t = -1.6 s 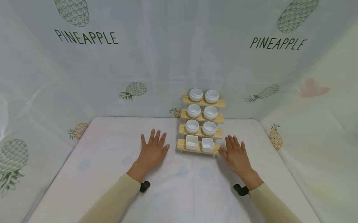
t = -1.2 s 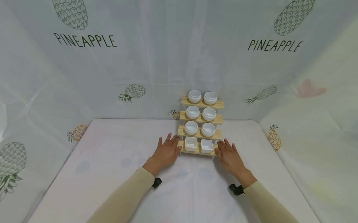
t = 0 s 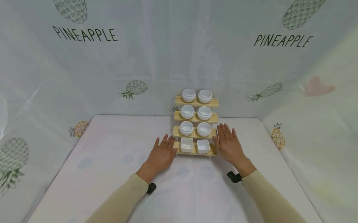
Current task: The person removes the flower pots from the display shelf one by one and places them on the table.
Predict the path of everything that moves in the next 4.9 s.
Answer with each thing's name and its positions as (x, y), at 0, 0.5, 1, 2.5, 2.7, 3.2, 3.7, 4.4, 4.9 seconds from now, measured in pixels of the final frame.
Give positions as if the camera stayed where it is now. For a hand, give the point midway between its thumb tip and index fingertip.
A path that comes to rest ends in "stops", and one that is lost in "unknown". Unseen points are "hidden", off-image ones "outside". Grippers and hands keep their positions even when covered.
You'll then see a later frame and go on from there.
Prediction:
square white flower pot: (187, 145) (187, 145) (187, 145) (186, 145) (186, 147) (163, 145) (152, 133) (160, 144) (160, 145)

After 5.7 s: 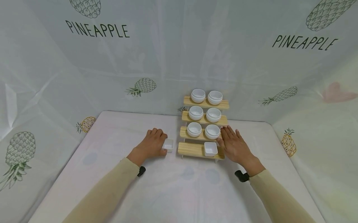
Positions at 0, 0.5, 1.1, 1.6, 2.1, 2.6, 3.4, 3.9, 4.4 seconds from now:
square white flower pot: (210, 149) (210, 149) (211, 149) (212, 149) (209, 152) (164, 142) (153, 145) (156, 144) (156, 144)
left hand: (165, 145) (177, 146) (209, 153) (210, 152) (207, 153) (162, 145) (151, 146) (153, 144) (154, 145)

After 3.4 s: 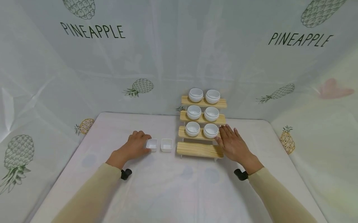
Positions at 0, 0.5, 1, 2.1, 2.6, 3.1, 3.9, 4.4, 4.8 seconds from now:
left hand: (150, 146) (152, 144) (152, 145) (175, 135) (189, 132) (196, 132) stops

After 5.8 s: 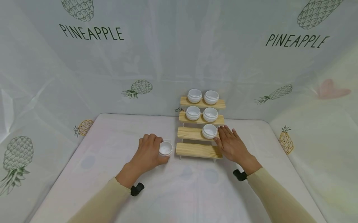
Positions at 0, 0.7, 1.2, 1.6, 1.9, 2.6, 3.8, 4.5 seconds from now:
round white flower pot: (165, 149) (164, 159) stops
left hand: (164, 152) (163, 163) (164, 163) (163, 163) (163, 163) (187, 139) (212, 132) (204, 136)

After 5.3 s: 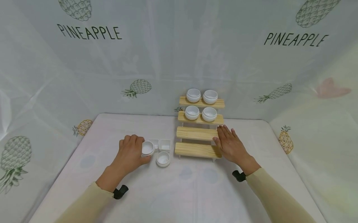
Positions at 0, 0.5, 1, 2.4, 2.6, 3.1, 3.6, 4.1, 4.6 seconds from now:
round white flower pot: (147, 149) (147, 158) (148, 158) (150, 162) stops
left hand: (146, 152) (145, 162) (147, 162) (156, 144) (163, 132) (186, 117) (194, 112) (195, 113) (192, 118)

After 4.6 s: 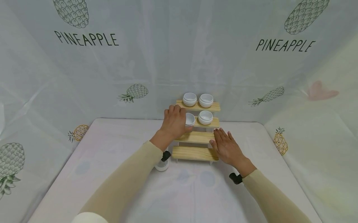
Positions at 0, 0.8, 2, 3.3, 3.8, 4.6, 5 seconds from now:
round white flower pot: (189, 120) (169, 137) (159, 179) stops
left hand: (189, 122) (169, 139) (160, 182) (170, 141) (192, 123) (206, 117) (206, 118)

